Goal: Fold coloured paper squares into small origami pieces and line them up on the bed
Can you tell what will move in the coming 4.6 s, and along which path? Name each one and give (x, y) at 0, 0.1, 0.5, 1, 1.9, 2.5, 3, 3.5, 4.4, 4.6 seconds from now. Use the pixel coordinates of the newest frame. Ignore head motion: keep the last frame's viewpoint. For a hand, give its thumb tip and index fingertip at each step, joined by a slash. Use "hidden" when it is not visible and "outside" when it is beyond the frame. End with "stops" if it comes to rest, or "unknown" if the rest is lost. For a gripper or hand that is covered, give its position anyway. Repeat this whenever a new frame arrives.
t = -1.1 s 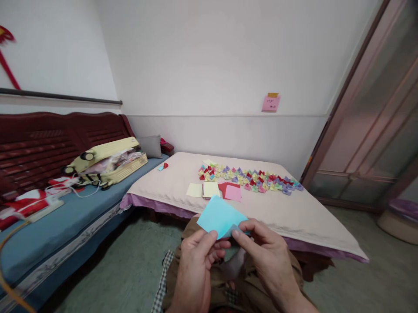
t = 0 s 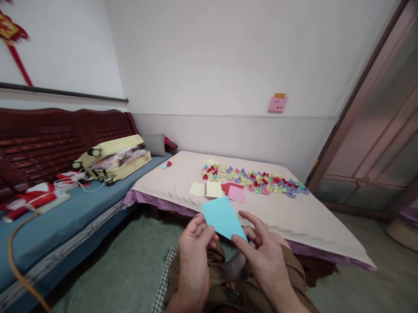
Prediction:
light blue paper square: (223, 218) (222, 219) (225, 226) (231, 227) (232, 222) (232, 225) (229, 232) stops
left hand: (216, 224)/(213, 218) (214, 223)/(211, 217) (219, 227)/(218, 217) (217, 237)/(225, 228) (222, 240)/(215, 224) (233, 239)/(231, 236) (228, 230)/(231, 240) (231, 236)/(230, 246) (230, 236)/(226, 248) (231, 237)/(227, 248)
right hand: (233, 232)/(238, 214) (233, 233)/(238, 213) (237, 221)/(237, 200) (247, 241)/(236, 225) (240, 234)/(246, 244) (236, 232)/(240, 214) (240, 235)/(234, 223) (239, 237)/(241, 223) (243, 239)/(245, 225) (244, 239)/(245, 229)

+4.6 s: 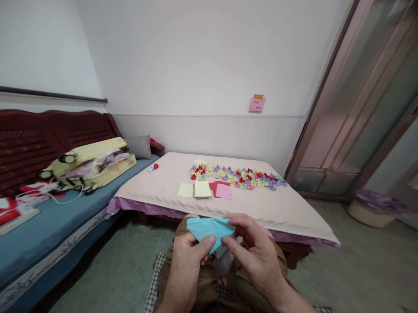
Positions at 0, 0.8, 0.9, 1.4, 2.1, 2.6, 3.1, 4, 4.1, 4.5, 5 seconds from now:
light blue paper square: (212, 230) (216, 235) (216, 236) (218, 233) (214, 228) (218, 233) (214, 241) (219, 235) (220, 238) (217, 235) (221, 236)
left hand: (215, 236)/(211, 246) (209, 232)/(208, 227) (208, 232)/(202, 219) (203, 238)/(209, 238) (204, 234)/(205, 226) (207, 235)/(208, 238) (208, 232)/(206, 237) (219, 242)/(217, 243) (218, 242)/(217, 246) (212, 234)/(209, 241) (208, 236)/(210, 239)
right hand: (227, 236)/(226, 226) (223, 235)/(225, 231) (224, 233)/(224, 230) (231, 237)/(229, 237) (228, 232)/(226, 225) (230, 228)/(232, 234) (227, 230)/(229, 237) (220, 232)/(223, 239) (221, 232)/(225, 238) (219, 232)/(221, 237) (223, 236)/(222, 240)

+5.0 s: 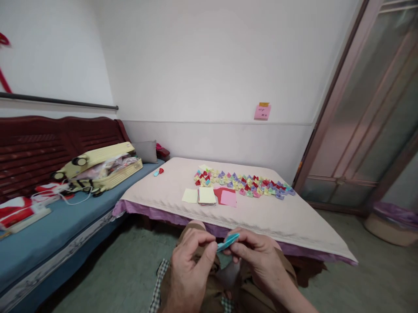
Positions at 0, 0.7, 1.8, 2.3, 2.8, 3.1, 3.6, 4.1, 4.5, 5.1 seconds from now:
light blue paper square: (227, 243) (222, 244) (229, 264) (224, 267) (220, 251) (218, 249) (221, 246) (220, 244) (220, 251) (226, 256)
left hand: (214, 242)/(217, 245) (223, 245)/(222, 254) (224, 253)/(232, 254) (219, 246)/(218, 240) (214, 242)/(212, 235) (215, 239)/(209, 231) (217, 244)/(220, 245) (219, 245)/(221, 248) (220, 247)/(219, 239) (214, 233)/(215, 247)
right hand: (229, 243)/(228, 247) (226, 245)/(226, 253) (232, 256)/(226, 259) (227, 257)/(225, 264) (225, 246)/(227, 257) (224, 246)/(226, 258) (225, 249)/(223, 258) (226, 250)/(223, 255) (226, 252)/(225, 261) (238, 255)/(247, 265)

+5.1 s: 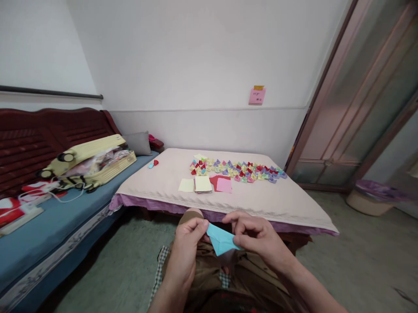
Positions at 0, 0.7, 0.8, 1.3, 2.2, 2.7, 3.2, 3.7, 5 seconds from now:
light blue paper square: (222, 240) (223, 234) (222, 234) (216, 235) (215, 230) (215, 233) (220, 245) (219, 249) (223, 256)
left hand: (210, 220)/(211, 233) (208, 220)/(208, 222) (211, 225)/(206, 219) (209, 228)/(204, 218) (212, 229)/(214, 229) (213, 226)/(216, 233) (212, 226)/(213, 226) (213, 231)/(213, 233) (214, 236)/(215, 246)
right hand: (233, 239)/(242, 247) (227, 232)/(224, 229) (226, 231)/(223, 231) (222, 235)/(216, 238) (224, 238)/(217, 243) (221, 238)/(219, 242) (224, 244)/(229, 239) (222, 248)/(227, 242) (224, 250)/(226, 241)

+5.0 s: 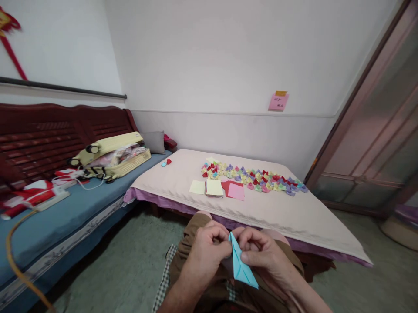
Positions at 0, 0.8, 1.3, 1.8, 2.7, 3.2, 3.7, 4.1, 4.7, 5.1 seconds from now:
light blue paper square: (240, 263) (231, 238) (231, 233) (232, 232) (232, 240) (232, 243) (234, 238) (235, 238) (236, 233) (234, 229)
left hand: (230, 241)/(231, 252) (223, 231)/(219, 229) (222, 230)/(220, 226) (220, 225)/(221, 220) (225, 234)/(237, 229) (230, 239)/(229, 214) (231, 239)/(233, 226) (231, 237)/(232, 229) (232, 241)/(232, 239) (230, 237)/(232, 232)
right hand: (242, 258)/(243, 249) (245, 240)/(247, 237) (253, 239)/(244, 236) (257, 240)/(244, 240) (243, 241)/(239, 248) (242, 240)/(244, 243) (241, 233)/(246, 242) (241, 232)/(246, 240) (245, 237)/(245, 243) (245, 235)/(238, 231)

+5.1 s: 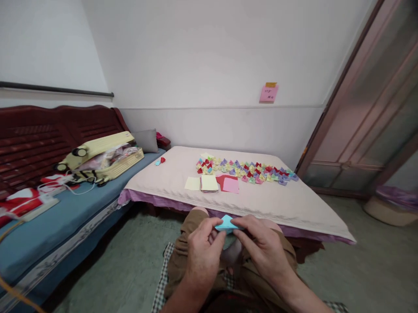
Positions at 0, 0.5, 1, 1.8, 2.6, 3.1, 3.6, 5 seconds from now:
light blue paper square: (227, 224) (226, 230) (223, 224) (228, 223) (225, 222) (224, 222) (230, 224) (229, 238)
left hand: (224, 232)/(225, 227) (223, 228)/(222, 228) (223, 226)/(225, 227) (226, 227)/(227, 234) (219, 228)/(222, 235) (218, 227)/(221, 231) (227, 230)/(226, 236) (226, 231)/(220, 235)
right hand: (237, 229)/(230, 226) (234, 229)/(237, 239) (232, 229)/(239, 239) (234, 224)/(235, 229) (233, 230)/(230, 231) (236, 234)/(230, 224) (233, 228)/(232, 234) (237, 242)/(235, 238)

